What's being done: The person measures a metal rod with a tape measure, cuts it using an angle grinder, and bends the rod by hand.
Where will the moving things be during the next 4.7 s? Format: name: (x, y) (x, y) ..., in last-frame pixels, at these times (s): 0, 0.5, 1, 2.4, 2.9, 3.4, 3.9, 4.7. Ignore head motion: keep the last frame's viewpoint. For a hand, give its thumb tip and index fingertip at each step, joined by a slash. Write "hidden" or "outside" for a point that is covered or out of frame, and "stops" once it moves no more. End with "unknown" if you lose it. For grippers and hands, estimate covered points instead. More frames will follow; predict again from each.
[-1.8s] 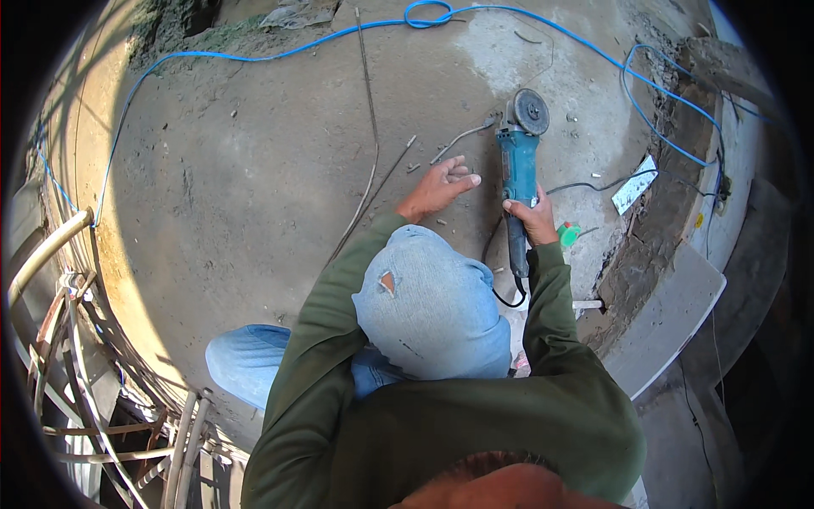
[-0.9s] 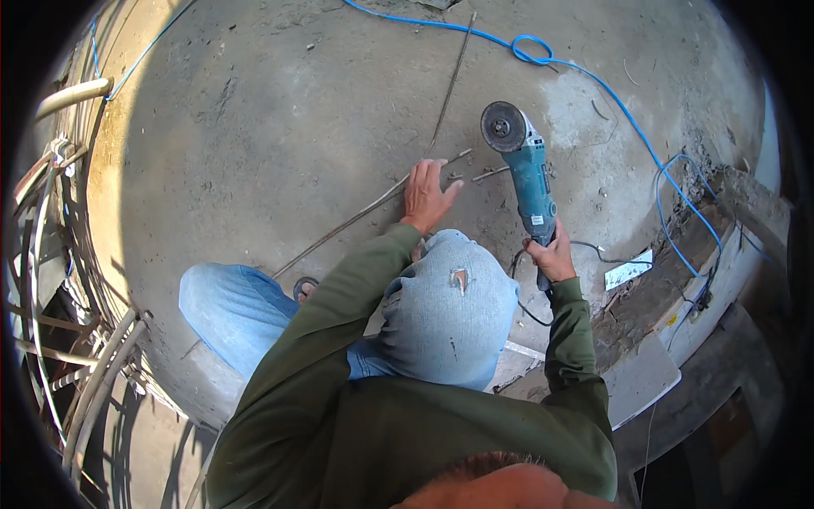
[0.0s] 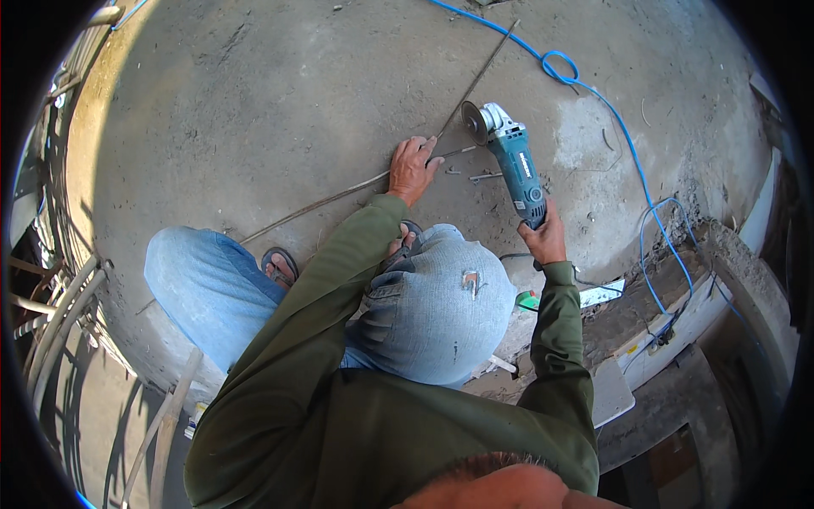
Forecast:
teal angle grinder: (514, 163) (516, 160) (518, 154) (516, 145) (523, 147) (530, 131) stops
left hand: (440, 161)/(434, 138) (443, 162)/(437, 141) (442, 162)/(437, 140) (442, 163)/(438, 142) (435, 146)/(434, 140) (438, 139)/(440, 130) stops
right hand: (524, 223)/(539, 192) (529, 221)/(543, 190) (532, 215)/(546, 184) (533, 208)/(547, 176) (538, 210)/(552, 180) (554, 200)/(565, 164) (563, 195)/(575, 154) (562, 193)/(573, 151)

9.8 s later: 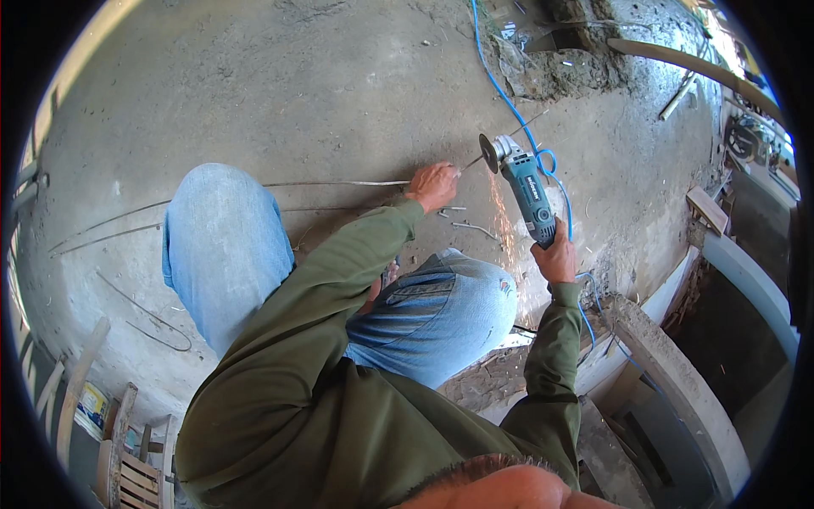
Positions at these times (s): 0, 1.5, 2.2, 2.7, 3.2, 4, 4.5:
teal angle grinder: (525, 187) (506, 267) (503, 279) (494, 275) (510, 283) stops
long thin metal rod: (430, 179) (424, 186) (423, 190) (429, 178) (456, 172) (445, 100) (331, 166)
left hand: (454, 179)/(455, 177) (443, 182)/(444, 177) (440, 185)/(437, 182) (448, 172)/(444, 169) (482, 164)/(468, 166) (489, 91)/(479, 86) (424, 170)/(423, 165)
right hand: (538, 244)/(555, 216) (486, 285)/(465, 288) (486, 287)/(467, 276) (468, 271)/(462, 284) (533, 139)/(564, 113) (546, 89)/(564, 101) (578, 197)/(564, 204)

